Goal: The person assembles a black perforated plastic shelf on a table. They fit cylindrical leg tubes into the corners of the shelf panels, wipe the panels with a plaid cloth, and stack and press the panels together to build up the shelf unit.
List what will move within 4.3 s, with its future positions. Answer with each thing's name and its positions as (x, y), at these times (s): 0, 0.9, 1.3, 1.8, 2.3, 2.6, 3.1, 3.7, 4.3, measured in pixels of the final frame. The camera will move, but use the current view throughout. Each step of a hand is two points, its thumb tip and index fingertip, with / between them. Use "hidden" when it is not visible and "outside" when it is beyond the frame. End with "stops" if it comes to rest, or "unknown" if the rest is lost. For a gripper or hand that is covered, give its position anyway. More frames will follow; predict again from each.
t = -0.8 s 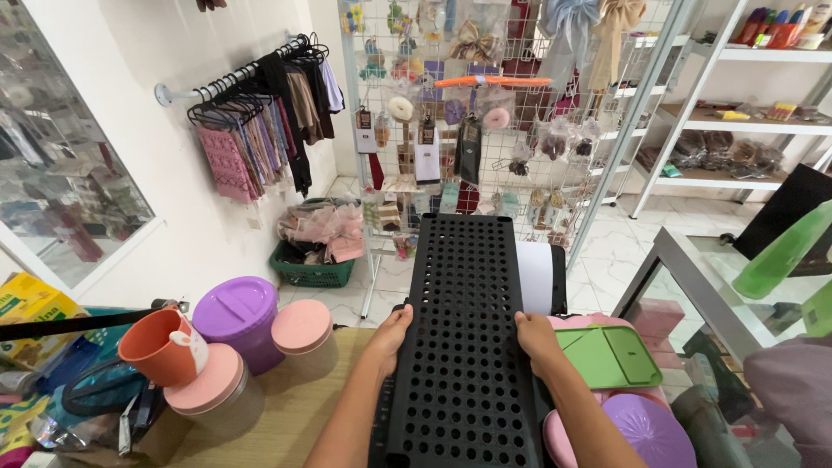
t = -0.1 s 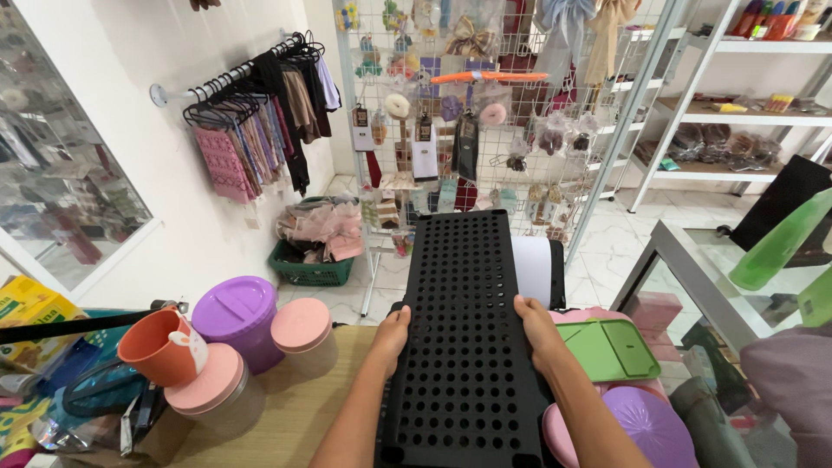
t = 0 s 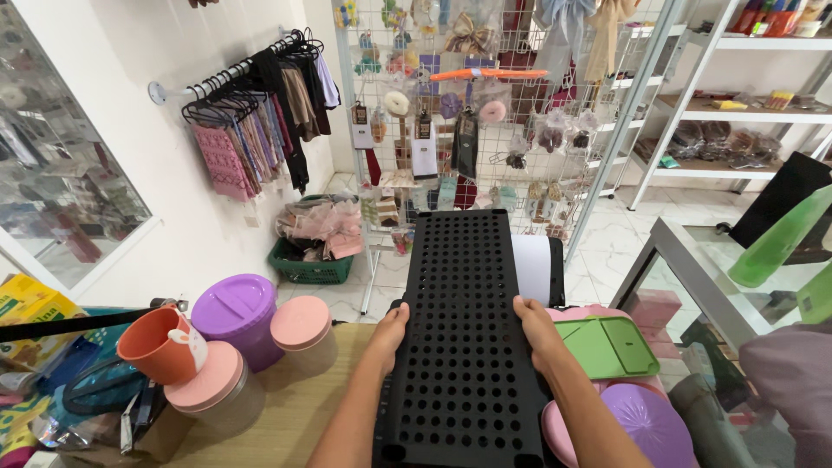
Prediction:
black perforated shelf panel: (463, 320) (464, 311) (447, 259) (295, 272) (150, 347) (103, 380) outside outside outside
left hand: (405, 305)/(412, 312) (406, 288)/(416, 290) (379, 250)/(385, 247) (241, 294)/(227, 283) (154, 407)/(149, 350) outside/(128, 418) outside outside outside
right hand: (517, 299)/(508, 306) (519, 299)/(506, 295) (522, 229)/(505, 240) (537, 302)/(519, 295) outside outside outside outside outside

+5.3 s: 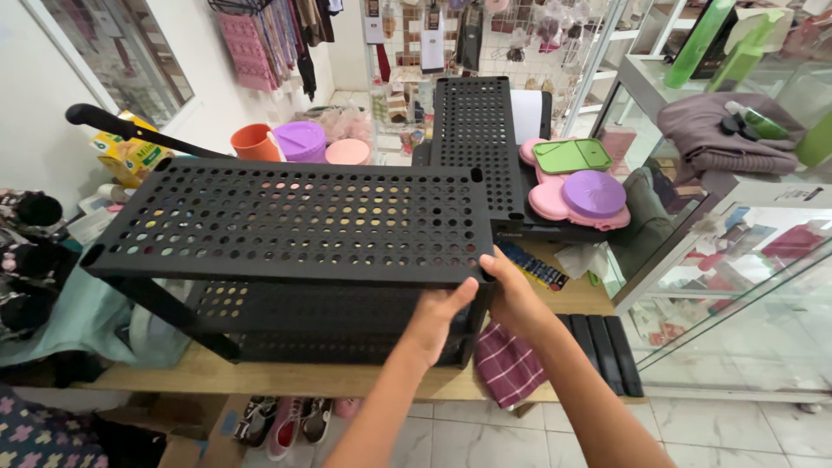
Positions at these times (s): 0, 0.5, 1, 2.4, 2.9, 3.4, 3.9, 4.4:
left hand: (472, 285)/(469, 258) (481, 282)/(484, 267) (472, 285)/(476, 300) (487, 157)/(475, 168) (493, 156)/(488, 153) (458, 199)/(464, 175) (450, 200)/(451, 181) (363, 214)/(360, 181)
right hand: (486, 259)/(467, 248) (484, 264)/(479, 241) (491, 256)/(478, 248) (498, 162)/(476, 174) (498, 162)/(475, 173) (477, 186)/(477, 165) (463, 188)/(459, 172) (459, 187)/(455, 172)

